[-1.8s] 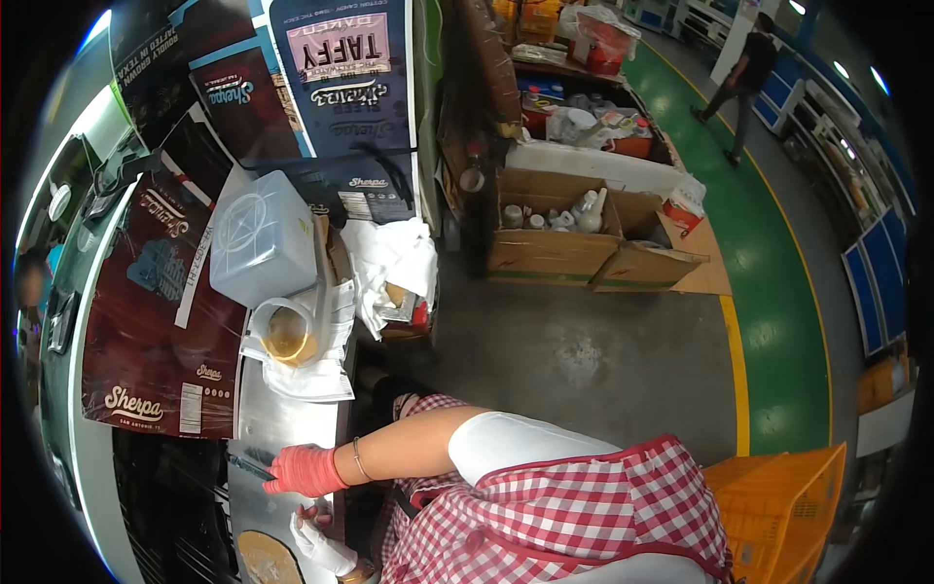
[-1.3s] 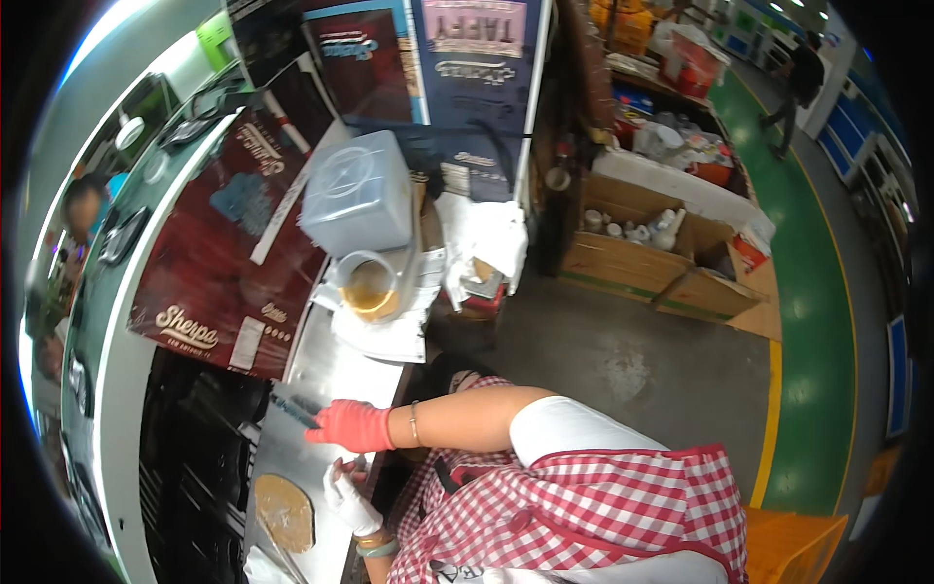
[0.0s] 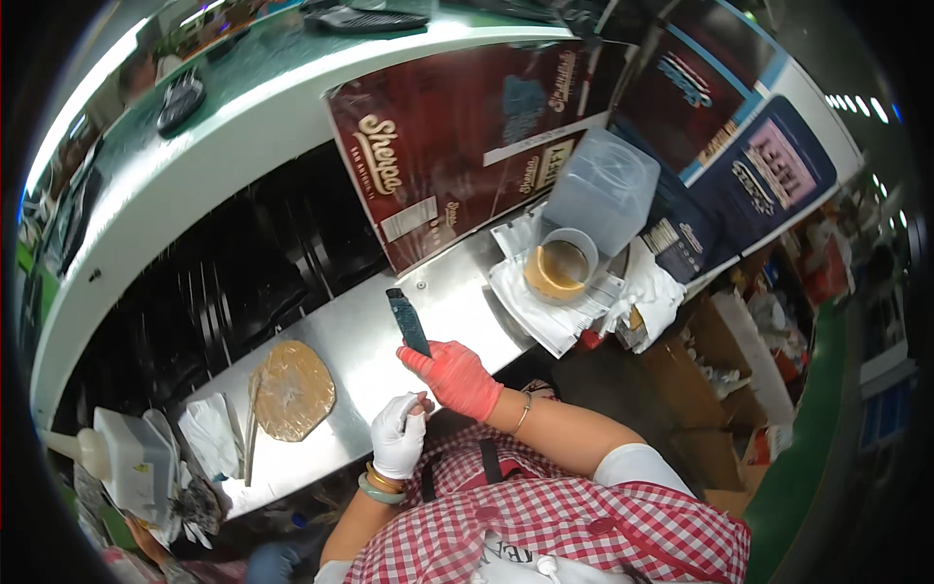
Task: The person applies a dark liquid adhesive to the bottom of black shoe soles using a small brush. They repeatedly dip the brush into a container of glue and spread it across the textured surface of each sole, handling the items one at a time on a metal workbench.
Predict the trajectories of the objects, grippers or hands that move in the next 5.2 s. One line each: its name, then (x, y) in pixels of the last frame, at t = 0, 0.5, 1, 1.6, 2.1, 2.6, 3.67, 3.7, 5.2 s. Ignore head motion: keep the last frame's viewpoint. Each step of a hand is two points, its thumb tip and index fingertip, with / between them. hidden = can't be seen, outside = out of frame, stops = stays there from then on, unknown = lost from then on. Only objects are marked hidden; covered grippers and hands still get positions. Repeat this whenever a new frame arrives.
dark teal glue brush: (410, 326) (438, 320) (439, 315) (435, 311) (423, 317) (497, 323) (585, 254) (587, 252) (594, 244)
left hand: (420, 408)/(423, 398) (464, 443)/(466, 424) (451, 441)/(453, 430) (53, 271)/(46, 266) (39, 305)/(33, 309) (392, 298)/(385, 270) (455, 325)/(462, 316) stops
right hand: (421, 378)/(403, 350) (441, 367)/(421, 346) (441, 362)/(424, 344) (442, 353)/(422, 341) (429, 360)/(411, 341) (530, 359)/(529, 328) (593, 241)/(596, 232) (595, 240)/(598, 229) (607, 243)/(610, 225)

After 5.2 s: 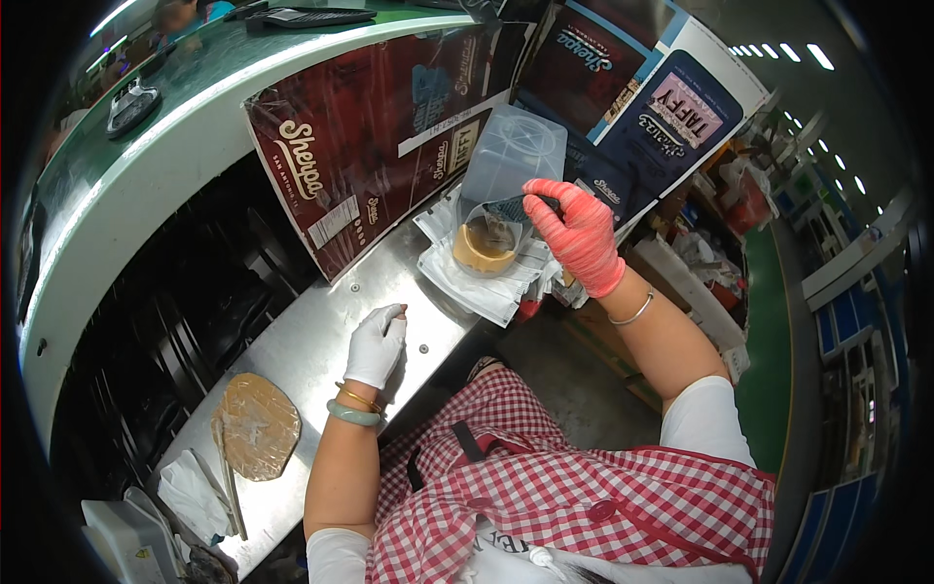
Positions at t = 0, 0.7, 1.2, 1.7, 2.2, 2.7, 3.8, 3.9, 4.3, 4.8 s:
dark teal glue brush: (518, 210) (514, 234) (516, 217) (510, 213) (496, 226) (489, 229) (497, 233) (501, 233) (496, 225) (502, 233)
right hand: (531, 207)/(530, 191) (518, 207)/(523, 202) (535, 189)/(533, 190) (526, 205)/(524, 192) (513, 233)/(507, 222) (506, 251)/(496, 234) (519, 238)/(511, 224) (524, 238)/(517, 225) (506, 227)/(507, 214) (508, 215)/(512, 209)

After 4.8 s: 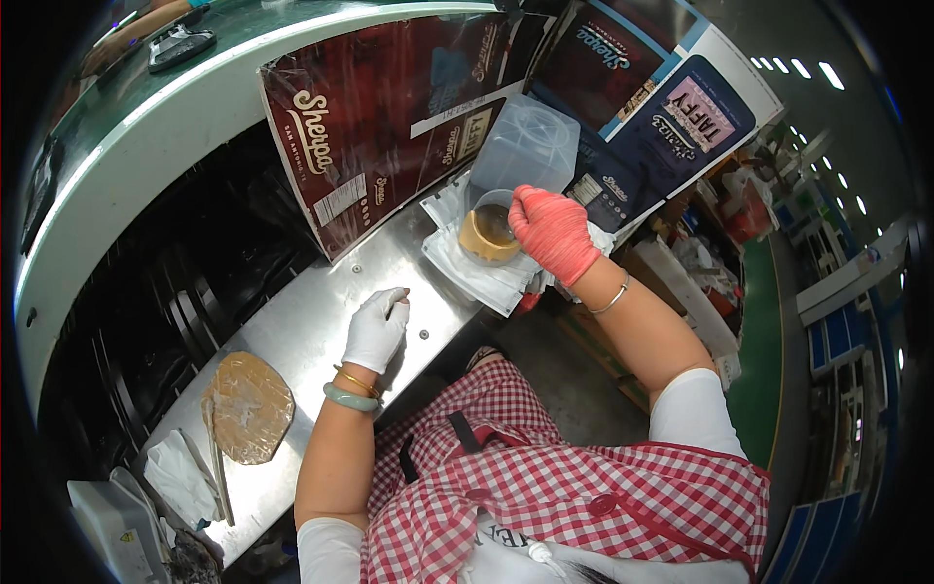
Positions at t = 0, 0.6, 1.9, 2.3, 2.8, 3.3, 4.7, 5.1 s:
dark teal glue brush: (511, 222) (517, 200) (512, 224) (512, 219) (508, 219) (505, 216) (499, 220) (508, 213)
right hand: (518, 204)/(522, 199) (534, 184)/(532, 177) (518, 194)/(523, 194) (515, 206)/(516, 198) (515, 210)/(512, 206) (509, 208)/(510, 207) (502, 221)/(504, 218) (519, 201)/(520, 198)

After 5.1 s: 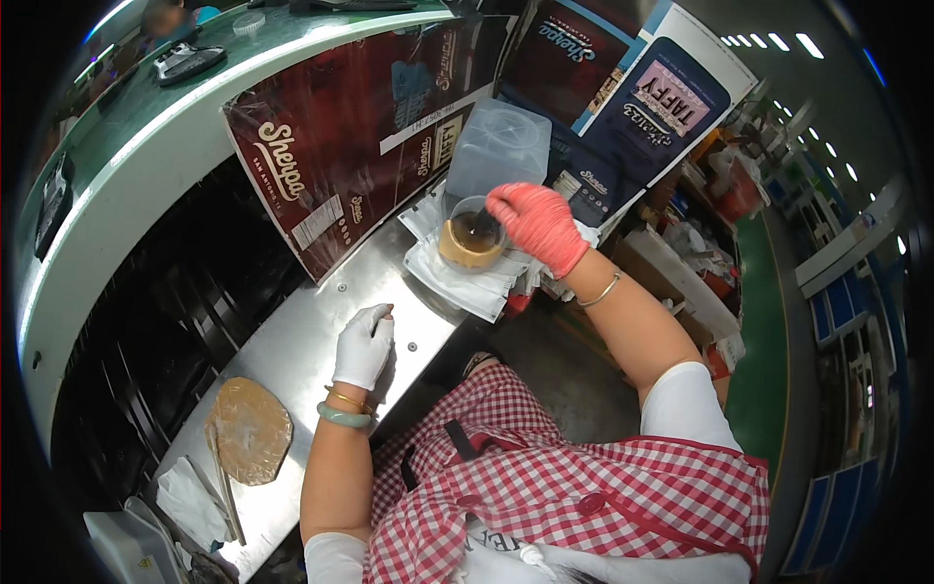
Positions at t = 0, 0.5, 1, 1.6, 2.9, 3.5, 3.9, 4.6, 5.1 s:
dark teal glue brush: (482, 219) (489, 221) (500, 211) (488, 220) (484, 221) (487, 210) (476, 222) (478, 229) (490, 214)
right hand: (491, 206)/(493, 202) (493, 203)/(494, 197) (512, 191)/(510, 191) (493, 204)/(496, 200) (492, 206)/(492, 204) (493, 200)/(497, 191) (486, 205)/(484, 206) (482, 225)/(484, 219) (507, 198)/(506, 194)

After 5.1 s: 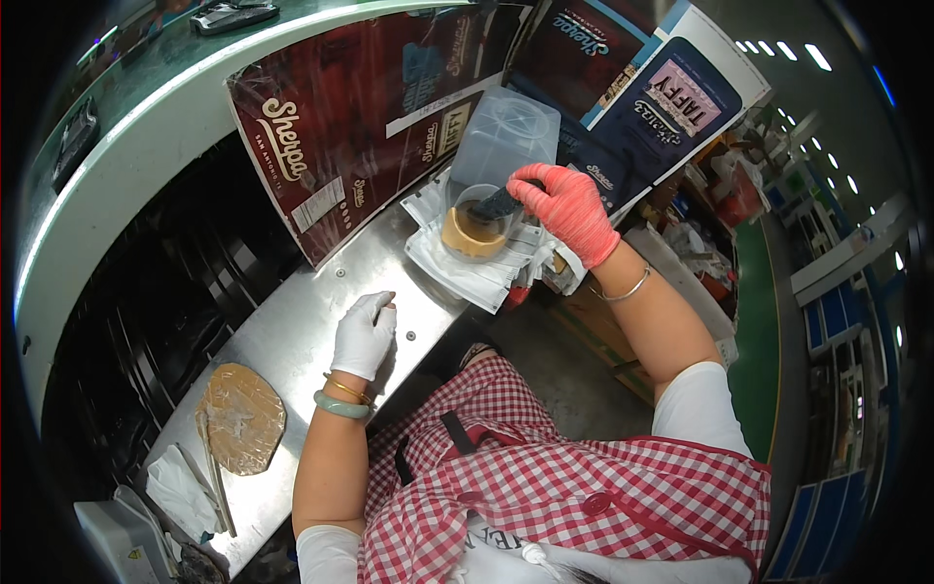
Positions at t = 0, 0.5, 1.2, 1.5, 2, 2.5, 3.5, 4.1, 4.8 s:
dark teal glue brush: (498, 203) (487, 206) (489, 206) (496, 194) (502, 217) (504, 199) (493, 217) (508, 205) (478, 242)
black shoe sole: (76, 145) (76, 145) (76, 145) (76, 145) (76, 145) hidden (394, 359) (401, 367) (400, 352)
left hand: (389, 308)/(391, 296) (391, 309)/(393, 296) (392, 309)/(394, 297) (378, 305)/(382, 295) (170, 307)/(161, 277) unknown
right hand: (516, 188)/(515, 183) (493, 180)/(498, 177) (490, 177)/(494, 176) (514, 168)/(507, 169) (512, 192)/(510, 194) (513, 174)/(511, 179) (504, 188)/(499, 194) (546, 188)/(532, 194) (526, 220)/(503, 221)

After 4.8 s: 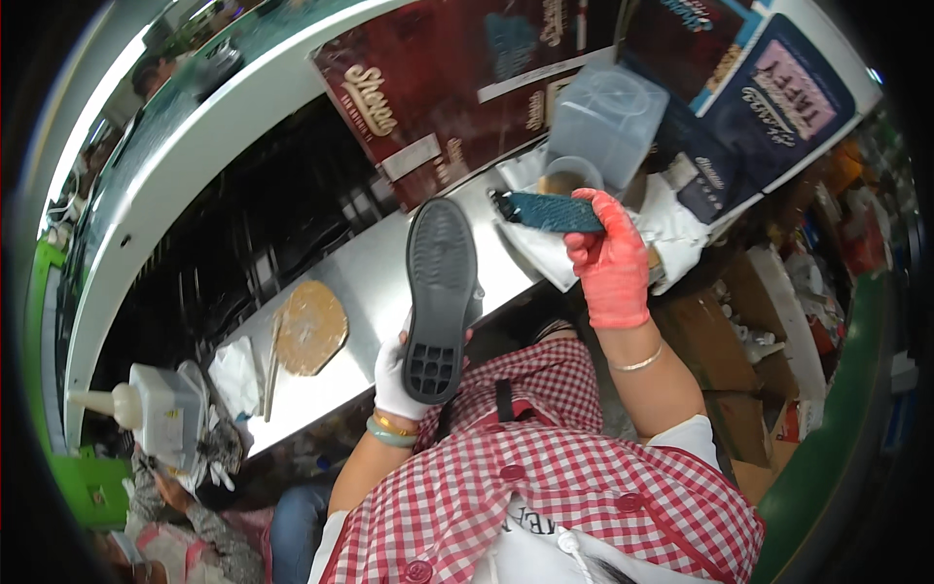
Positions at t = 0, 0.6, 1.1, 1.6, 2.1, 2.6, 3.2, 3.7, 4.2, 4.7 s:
dark teal glue brush: (552, 213) (448, 275) (442, 284) (425, 301) (412, 324) (411, 342) (387, 364) (378, 381) (391, 379) (451, 355)
black shoe sole: (439, 299) (419, 297) (417, 286) (395, 262) (382, 255) (399, 267) (430, 320) (441, 368) (444, 376) (432, 375)
left hand: (393, 329)/(438, 311) (346, 341)/(417, 304) (341, 331)/(413, 293) (328, 308)/(388, 268) (323, 296)/(374, 254) (322, 299)/(387, 261) (335, 302)/(421, 298) (346, 308)/(431, 327) (339, 304)/(429, 331) (333, 315)/(423, 343)
right hand: (604, 200)/(582, 196) (479, 252)/(463, 246) (470, 264)/(457, 258) (449, 282)/(440, 275) (434, 304)/(424, 299) (428, 316)/(417, 316) (381, 325)/(385, 333) (362, 363)/(369, 362) (386, 359)/(390, 360) (460, 328)/(454, 332)

